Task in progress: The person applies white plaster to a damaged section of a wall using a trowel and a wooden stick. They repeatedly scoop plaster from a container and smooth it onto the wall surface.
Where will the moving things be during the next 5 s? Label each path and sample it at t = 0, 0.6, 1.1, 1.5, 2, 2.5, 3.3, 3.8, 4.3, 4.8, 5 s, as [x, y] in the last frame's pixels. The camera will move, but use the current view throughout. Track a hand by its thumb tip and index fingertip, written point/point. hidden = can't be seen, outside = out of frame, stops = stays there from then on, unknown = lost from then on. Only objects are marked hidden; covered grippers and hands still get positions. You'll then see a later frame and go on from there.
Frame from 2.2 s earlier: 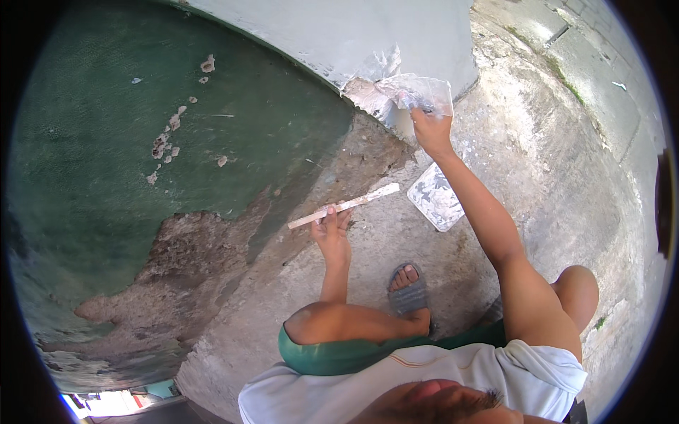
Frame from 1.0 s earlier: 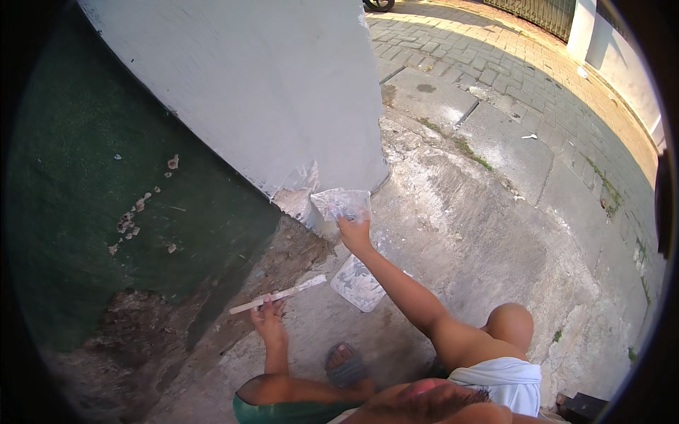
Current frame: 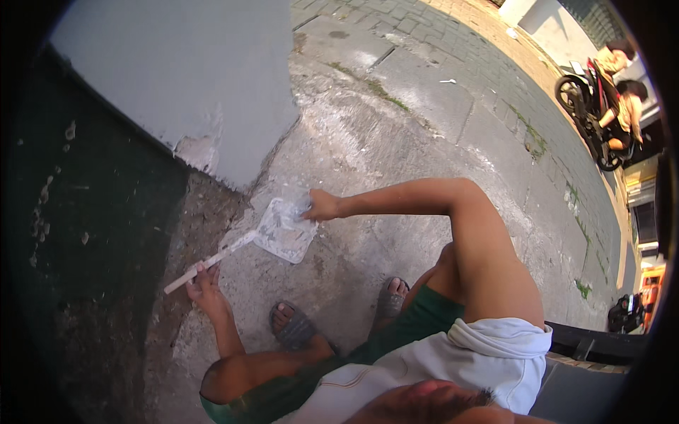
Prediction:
clear plastic plaster spreader: [292, 216] [317, 192] [325, 208] [320, 225] [318, 243] [317, 247] [314, 244] [262, 166] [261, 151] [229, 160] [234, 148]
wooden stick: [211, 261] [233, 275] [238, 271] [241, 268] [252, 270] [249, 272] [227, 270] [212, 264] [210, 279] stops
left hand: [198, 267]/[196, 264] [230, 274]/[228, 271] [236, 268]/[236, 267] [244, 265]/[242, 264] [251, 268]/[250, 267] [250, 270]/[248, 270] [225, 270]/[223, 268] [198, 271]/[199, 271] [197, 285]/[195, 285] stops
right hand: [299, 213]/[304, 208] [323, 201]/[324, 196] [333, 213]/[333, 208] [327, 232]/[330, 227] [321, 251]/[332, 247] [316, 252]/[323, 253] [311, 251]/[314, 245] [260, 187]/[260, 181] [251, 160]/[252, 149] [224, 159]/[218, 159] [232, 147]/[222, 146]

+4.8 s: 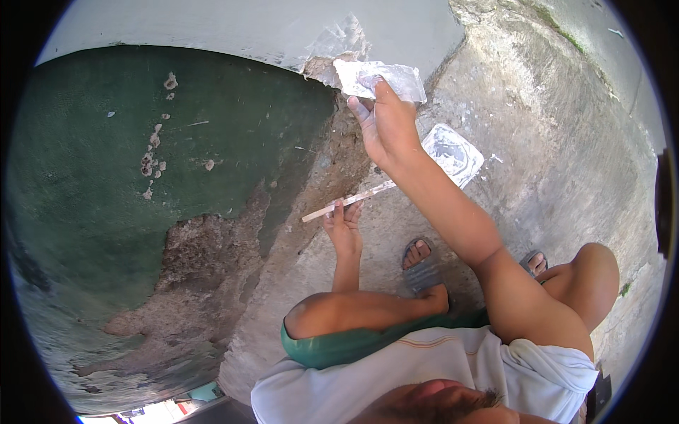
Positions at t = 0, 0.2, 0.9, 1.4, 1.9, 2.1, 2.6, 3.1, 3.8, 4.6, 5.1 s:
clear plastic plaster spreader: [380, 81] [385, 67] [387, 84] [382, 77] [398, 61] [385, 71] [415, 60] [390, 55] [420, 37] [397, 33] [392, 43]
right hand: [373, 80]/[367, 79] [381, 66]/[370, 65] [385, 76]/[371, 76] [382, 68]/[366, 68] [390, 61]/[377, 57] [386, 65]/[372, 62] [407, 65]/[400, 58] [385, 61]/[384, 52] [402, 55]/[404, 50] [395, 51]/[398, 44] [389, 60]/[394, 54]

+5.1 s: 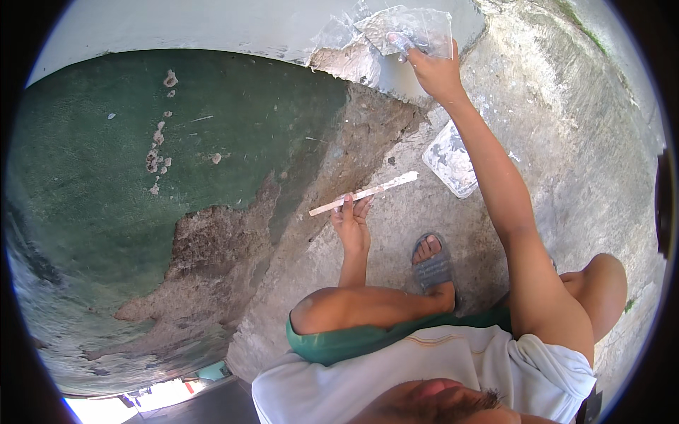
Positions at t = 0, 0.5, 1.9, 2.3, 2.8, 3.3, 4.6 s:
clear plastic plaster spreader: [408, 32] [411, 45] [411, 21] [396, 18] [406, 31] [410, 78] [393, 82]
right hand: [405, 50]/[410, 43] [404, 65]/[410, 53] [396, 34]/[396, 28] [385, 27]/[386, 12] [393, 45]/[395, 31] [396, 87]/[401, 72] [381, 90]/[385, 73]

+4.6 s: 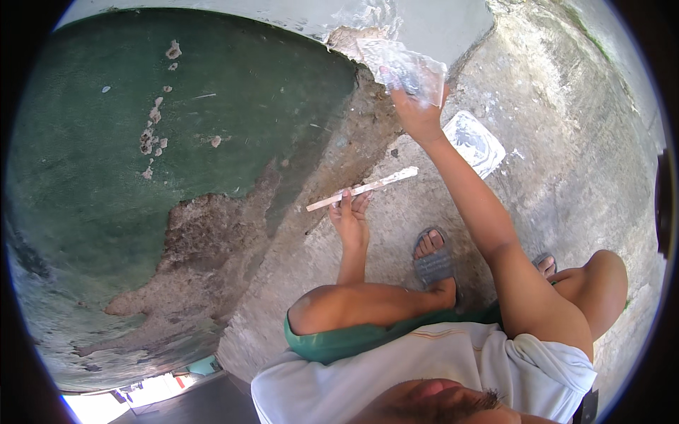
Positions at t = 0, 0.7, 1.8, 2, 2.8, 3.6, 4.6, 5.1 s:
clear plastic plaster spreader: [406, 70] [427, 63] [427, 65] [419, 71] [411, 67] [417, 69] [401, 75] [394, 78]
right hand: [394, 77]/[398, 60] [414, 72]/[421, 56] [410, 75]/[419, 56] [409, 79]/[418, 62] [402, 74]/[412, 58] [392, 83]/[397, 64] [376, 70]/[381, 62] [376, 70]/[387, 69]

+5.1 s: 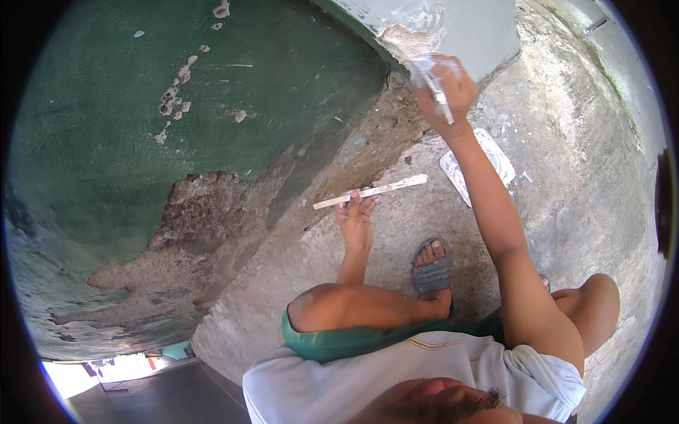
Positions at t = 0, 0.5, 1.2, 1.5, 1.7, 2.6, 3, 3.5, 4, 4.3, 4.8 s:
clear plastic plaster spreader: [431, 85] [433, 81] [430, 80] [396, 87] [459, 78] [492, 18] [470, 28] [493, 84] [522, 143] [529, 159] [504, 183]
wooden stick: [370, 192] [367, 191] [367, 194] [369, 191] [368, 193] [369, 191] [368, 191] [371, 189] [408, 188] [402, 199] [397, 196]
left hand: [353, 194]/[351, 192] [351, 195]/[350, 192] [351, 196]/[349, 194] [352, 193]/[349, 191] [351, 195]/[348, 193] [352, 193]/[350, 191] [351, 194]/[347, 191] [353, 190]/[351, 189] [397, 186]/[395, 185] [394, 198]/[392, 195] [391, 194]/[389, 192]
right hand: [414, 74]/[426, 74] [406, 74]/[423, 77] [414, 67]/[426, 71] [393, 80]/[399, 77] [440, 68]/[453, 67] [477, 26]/[472, 11] [453, 40]/[457, 28] [488, 91]/[485, 89] [528, 149]/[531, 141] [533, 167]/[542, 166] [506, 189]/[513, 188]

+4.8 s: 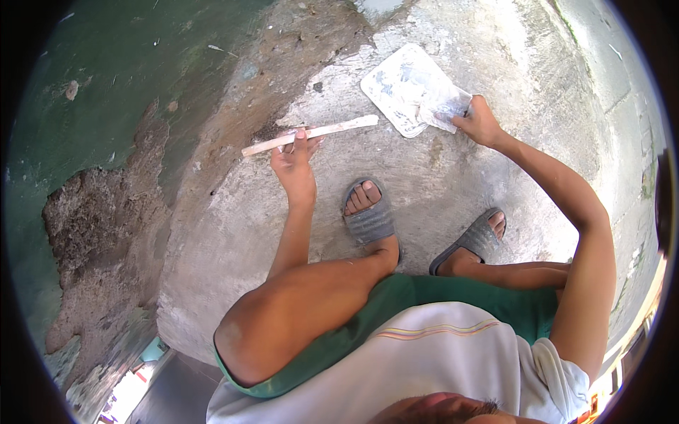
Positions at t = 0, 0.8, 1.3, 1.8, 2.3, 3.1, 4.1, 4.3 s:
clear plastic plaster spreader: [445, 107] [371, 78] [375, 93] [420, 22] [391, 6] outside [353, 28] outside
wooden stick: [310, 134] [302, 144] [301, 143] [295, 133] [301, 143] [292, 137] stops
left hand: [302, 133]/[298, 130] [292, 145]/[287, 141] [290, 144]/[285, 141] [281, 135]/[279, 133] [285, 144]/[285, 142] [276, 140]/[275, 138] [271, 140]/[269, 138] [268, 142]/[267, 139]
right hand: [449, 115]/[456, 113] [390, 76]/[387, 63] [391, 90]/[387, 77] [414, 39]/[408, 24] [369, 4]/outside [373, 4]/outside [352, 23]/[364, 7] outside

